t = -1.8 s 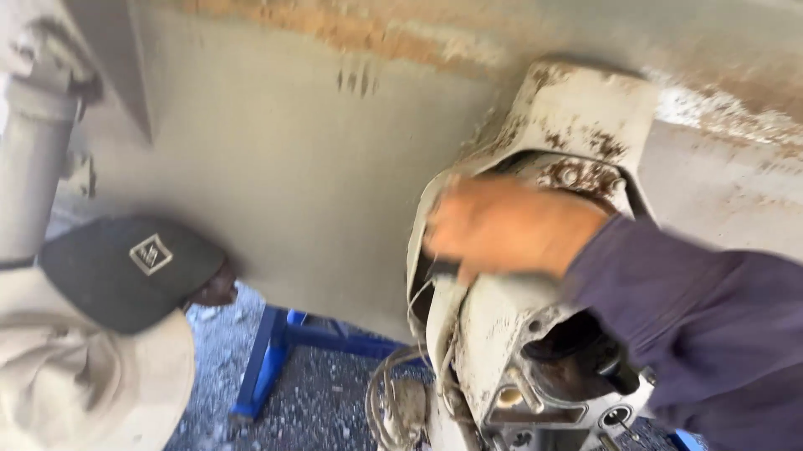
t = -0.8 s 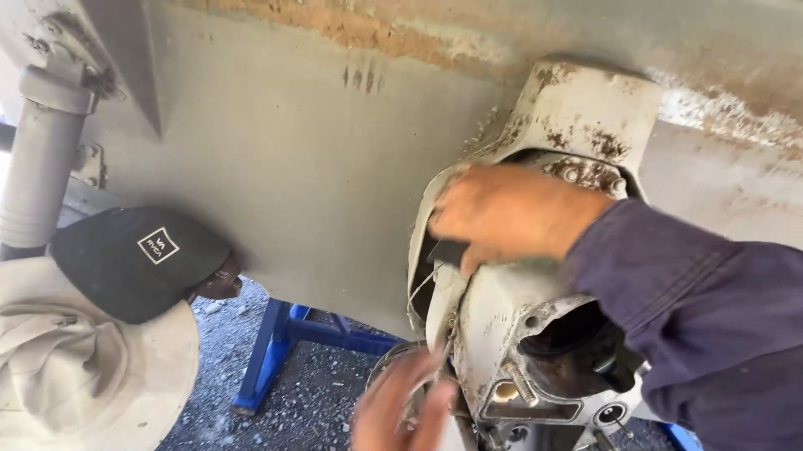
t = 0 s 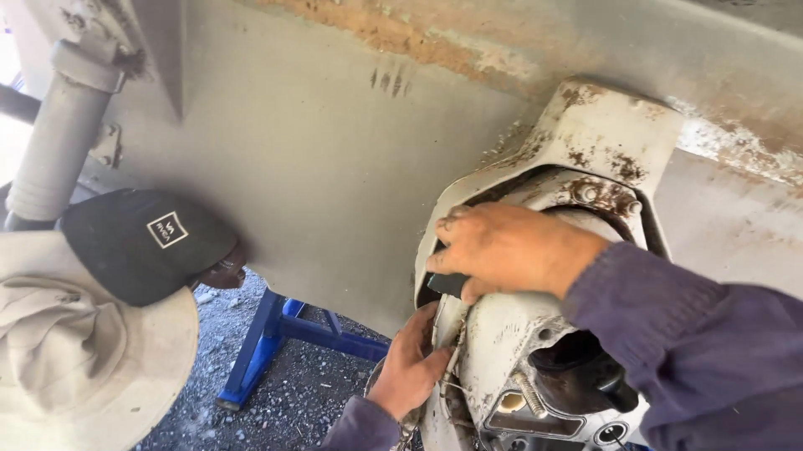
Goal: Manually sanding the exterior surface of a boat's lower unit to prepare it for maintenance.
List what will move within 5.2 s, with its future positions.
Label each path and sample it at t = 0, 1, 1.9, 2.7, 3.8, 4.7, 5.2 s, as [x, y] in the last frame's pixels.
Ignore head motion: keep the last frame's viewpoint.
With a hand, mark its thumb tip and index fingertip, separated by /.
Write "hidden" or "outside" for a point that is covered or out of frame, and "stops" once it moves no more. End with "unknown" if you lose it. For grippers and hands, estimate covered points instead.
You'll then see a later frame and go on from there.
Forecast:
dark folded sandpaper: [448, 283] [467, 255] [465, 249] [447, 291] [449, 286] [446, 312] [462, 281]
left hand: [447, 350]/[437, 303] [441, 349]/[436, 315] [432, 315]/[426, 307] [431, 321]/[425, 310] [438, 326]/[425, 311] [447, 357]/[463, 326] [448, 360]/[456, 320]
right hand: [463, 285]/[438, 243] [477, 292]/[468, 252] [477, 293]/[463, 253] [474, 316]/[461, 281] [474, 317]/[473, 281] [470, 317]/[469, 289] [481, 306]/[488, 273]

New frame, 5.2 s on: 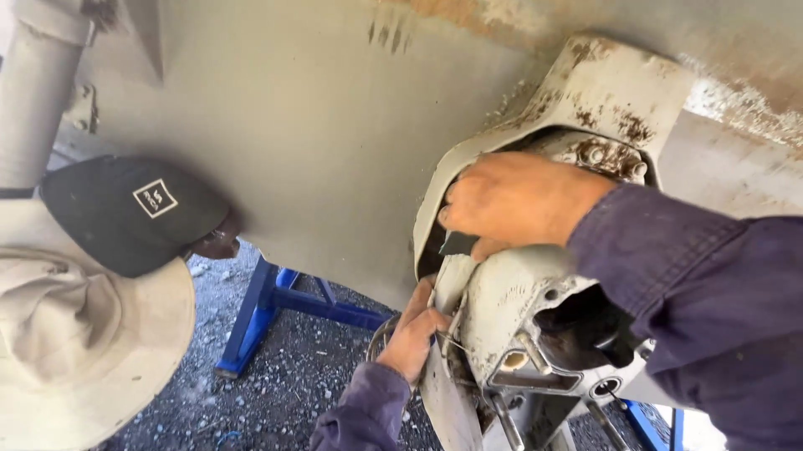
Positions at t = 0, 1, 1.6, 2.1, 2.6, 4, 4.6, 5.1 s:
dark folded sandpaper: [459, 243] [461, 234] [453, 256] [455, 244] [439, 265] [429, 316] [435, 294] [425, 325]
left hand: [445, 321]/[452, 283] [444, 319]/[453, 277] [446, 323]/[449, 275] [447, 318]/[441, 281] [447, 321]/[447, 280] [447, 311]/[422, 327] [456, 291]/[430, 297] [446, 317]/[423, 329]
right hand: [479, 267]/[486, 234] [486, 264]/[488, 236] [475, 271]/[473, 237] [473, 278]/[477, 237] [437, 244]/[450, 262] [605, 239]/[600, 199] stops

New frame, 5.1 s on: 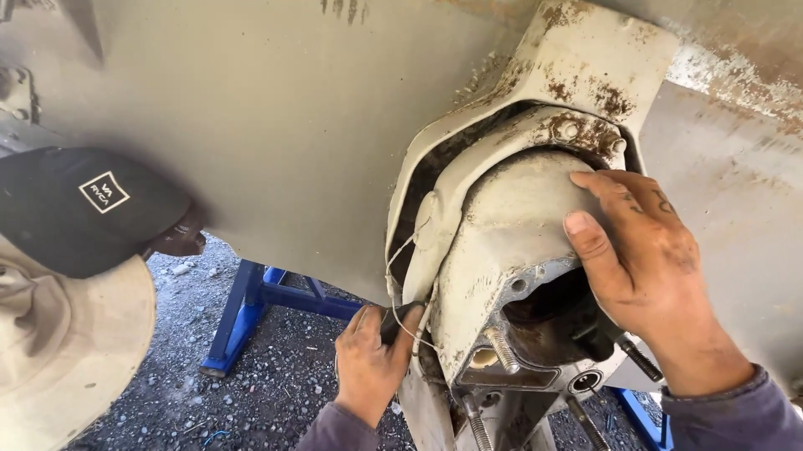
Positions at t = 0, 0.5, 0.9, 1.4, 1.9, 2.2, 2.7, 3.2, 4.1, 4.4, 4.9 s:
dark folded sandpaper: [395, 321] [400, 301] [399, 309] [397, 334] [401, 322] [402, 320] [400, 336] [400, 325] [402, 324] [399, 335] [404, 316]
left hand: [417, 312]/[392, 325] [420, 301]/[399, 306] [420, 308]/[406, 301] [410, 331]/[404, 324] [404, 324]/[401, 322] [415, 326]/[398, 322] [408, 345]/[401, 333] [407, 336]/[403, 320] [415, 329]/[399, 328] [409, 337]/[399, 340] [422, 312]/[400, 311]

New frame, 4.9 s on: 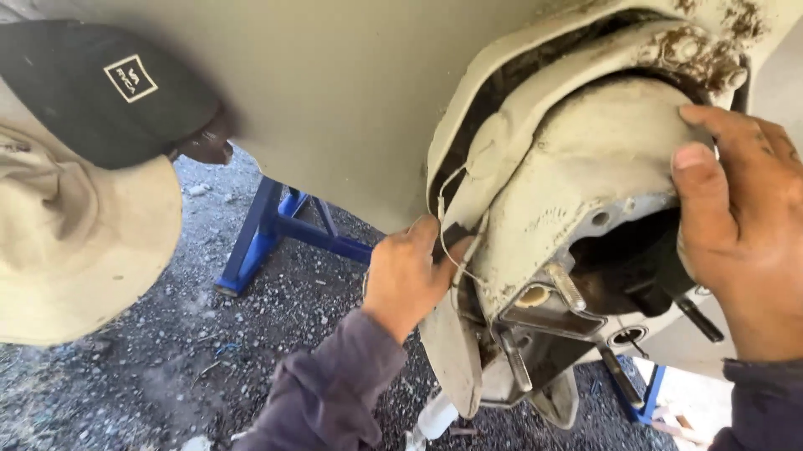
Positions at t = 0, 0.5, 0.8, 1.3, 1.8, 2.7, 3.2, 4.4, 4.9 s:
dark folded sandpaper: [449, 241] [437, 249] [438, 239] [446, 239] [432, 238] [461, 201] [469, 192] [522, 160] [536, 157]
left hand: [470, 238]/[444, 236] [462, 247]/[428, 267] [462, 240]/[435, 251] [469, 238]/[436, 250] [462, 238]/[434, 255] [494, 197]/[456, 212] [496, 191]/[469, 192] [530, 167]/[535, 149] [537, 177]/[544, 149]

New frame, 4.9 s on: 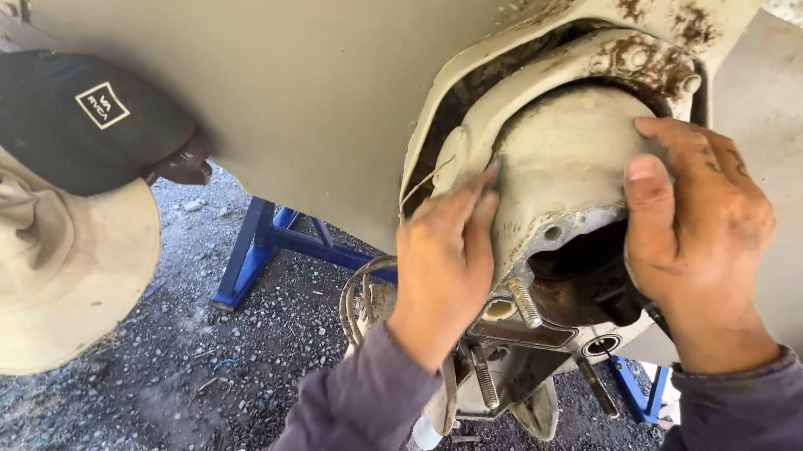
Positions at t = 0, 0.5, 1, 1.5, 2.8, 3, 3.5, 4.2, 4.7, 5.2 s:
dark folded sandpaper: [491, 179] [460, 197] [495, 160] hidden hidden hidden hidden [361, 362] outside outside
left hand: [492, 200]/[498, 171] [461, 207]/[465, 170] [476, 188]/[485, 210] [485, 193]/[494, 142] [460, 257]/[462, 200] [461, 260]/[461, 205] [449, 281]/[453, 225] [337, 366]/[342, 289] outside/[417, 425] [595, 353]/[551, 237]
right hand: [644, 168]/[635, 136] [638, 169]/[631, 135] [642, 174]/[630, 137] [637, 171]/[630, 157] [628, 161]/[627, 131] [628, 163]/[624, 127] [625, 164]/[621, 155] [737, 155]/[679, 155] outside outside

